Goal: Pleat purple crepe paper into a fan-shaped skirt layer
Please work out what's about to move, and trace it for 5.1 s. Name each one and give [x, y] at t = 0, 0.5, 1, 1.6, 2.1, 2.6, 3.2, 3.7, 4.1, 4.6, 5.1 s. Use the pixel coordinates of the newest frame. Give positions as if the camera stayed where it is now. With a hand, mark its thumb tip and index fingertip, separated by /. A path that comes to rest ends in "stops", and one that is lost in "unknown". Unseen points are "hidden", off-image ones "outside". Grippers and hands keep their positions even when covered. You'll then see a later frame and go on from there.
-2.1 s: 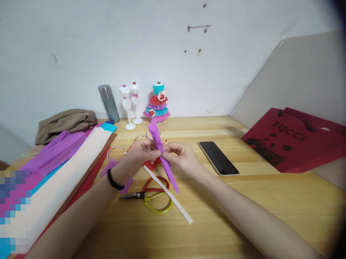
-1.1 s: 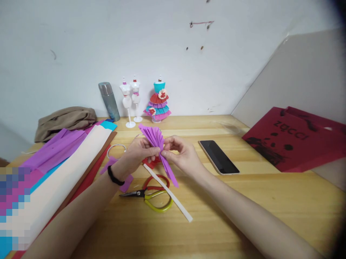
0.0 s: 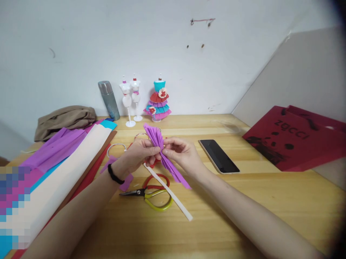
left hand: [165, 148]/[160, 156] [164, 149]/[160, 157] [167, 151]/[161, 154] [162, 149]/[163, 146] [163, 144]/[160, 149] [160, 146]/[162, 151] [160, 152]/[157, 159] [160, 154]/[159, 160] [159, 155]/[156, 162] [160, 159]/[157, 167] [162, 165]/[156, 169]
right hand: [160, 152]/[161, 146] [162, 150]/[160, 147] [163, 148]/[166, 140] [159, 153]/[159, 149] [165, 148]/[161, 148] [167, 143]/[164, 140] [169, 149]/[164, 141] [170, 149]/[169, 149] [170, 153]/[164, 138] [163, 159]/[153, 153] [168, 151]/[166, 156]

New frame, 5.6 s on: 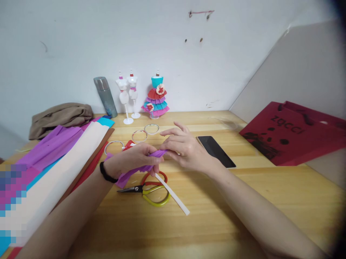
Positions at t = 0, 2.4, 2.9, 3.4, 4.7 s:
left hand: [164, 161]/[161, 166] [151, 143]/[157, 146] [152, 144]/[158, 148] [151, 143]/[156, 146] [146, 145]/[155, 141]
right hand: [163, 150]/[162, 152] [172, 139]/[171, 129] [172, 140]/[171, 134] [170, 142]/[170, 135] [172, 138]/[169, 137]

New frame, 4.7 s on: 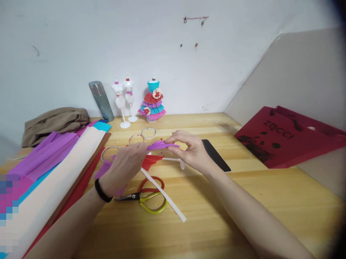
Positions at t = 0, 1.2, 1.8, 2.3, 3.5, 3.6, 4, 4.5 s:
left hand: [142, 152]/[151, 148] [142, 154]/[151, 151] [143, 157]/[154, 153] [144, 159]/[152, 160] [150, 151]/[148, 157] [148, 149]/[149, 153] [147, 152]/[152, 152] [149, 156]/[157, 157]
right hand: [168, 146]/[165, 145] [164, 152]/[158, 148] [162, 155]/[159, 155] [161, 156]/[158, 158] [161, 154]/[157, 149] [165, 152]/[159, 138] [176, 136]/[168, 137] [172, 143]/[167, 140]

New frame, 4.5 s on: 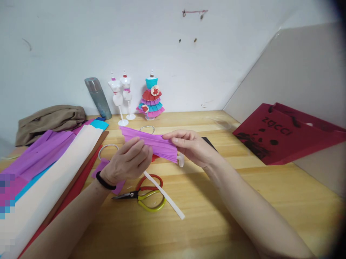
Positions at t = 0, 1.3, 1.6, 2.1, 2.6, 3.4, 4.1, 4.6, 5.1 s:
left hand: [147, 153]/[155, 154] [147, 151]/[144, 159] [145, 159]/[145, 166] [132, 161]/[131, 145] [138, 164]/[139, 152] [139, 149]/[140, 151] [139, 153]/[141, 152] stops
right hand: [170, 140]/[165, 137] [164, 144]/[162, 140] [152, 164]/[149, 158] [158, 153]/[157, 157] [157, 155]/[156, 157] [164, 147]/[163, 147] [164, 150]/[161, 140] [164, 145]/[162, 143] [164, 143]/[165, 142]

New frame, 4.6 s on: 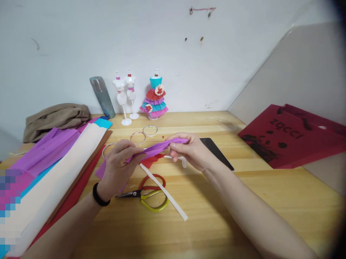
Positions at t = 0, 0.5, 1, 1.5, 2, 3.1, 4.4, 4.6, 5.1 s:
left hand: [143, 153]/[146, 152] [144, 152]/[146, 152] [143, 154]/[144, 148] [136, 151]/[139, 147] [140, 151]/[140, 148] [139, 154]/[136, 152] [137, 154]/[135, 153] [137, 154]/[135, 152] [134, 154]/[134, 148]

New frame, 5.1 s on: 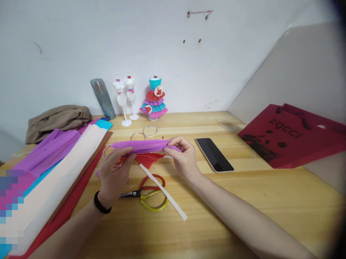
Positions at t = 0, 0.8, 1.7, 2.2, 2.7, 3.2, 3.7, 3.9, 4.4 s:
left hand: [133, 154]/[133, 149] [134, 154]/[131, 151] [132, 156]/[131, 152] [132, 157]/[131, 151] [136, 159]/[136, 152] [142, 161]/[141, 154] [134, 156]/[133, 153] [139, 157]/[138, 148] [148, 165]/[148, 152]
right hand: [163, 149]/[170, 147] [162, 148]/[164, 139] [164, 148]/[167, 147] [165, 147]/[168, 147] [166, 147]/[169, 145] [165, 148]/[168, 147] [162, 152]/[166, 152] [165, 147]/[168, 146] [162, 154]/[160, 156]

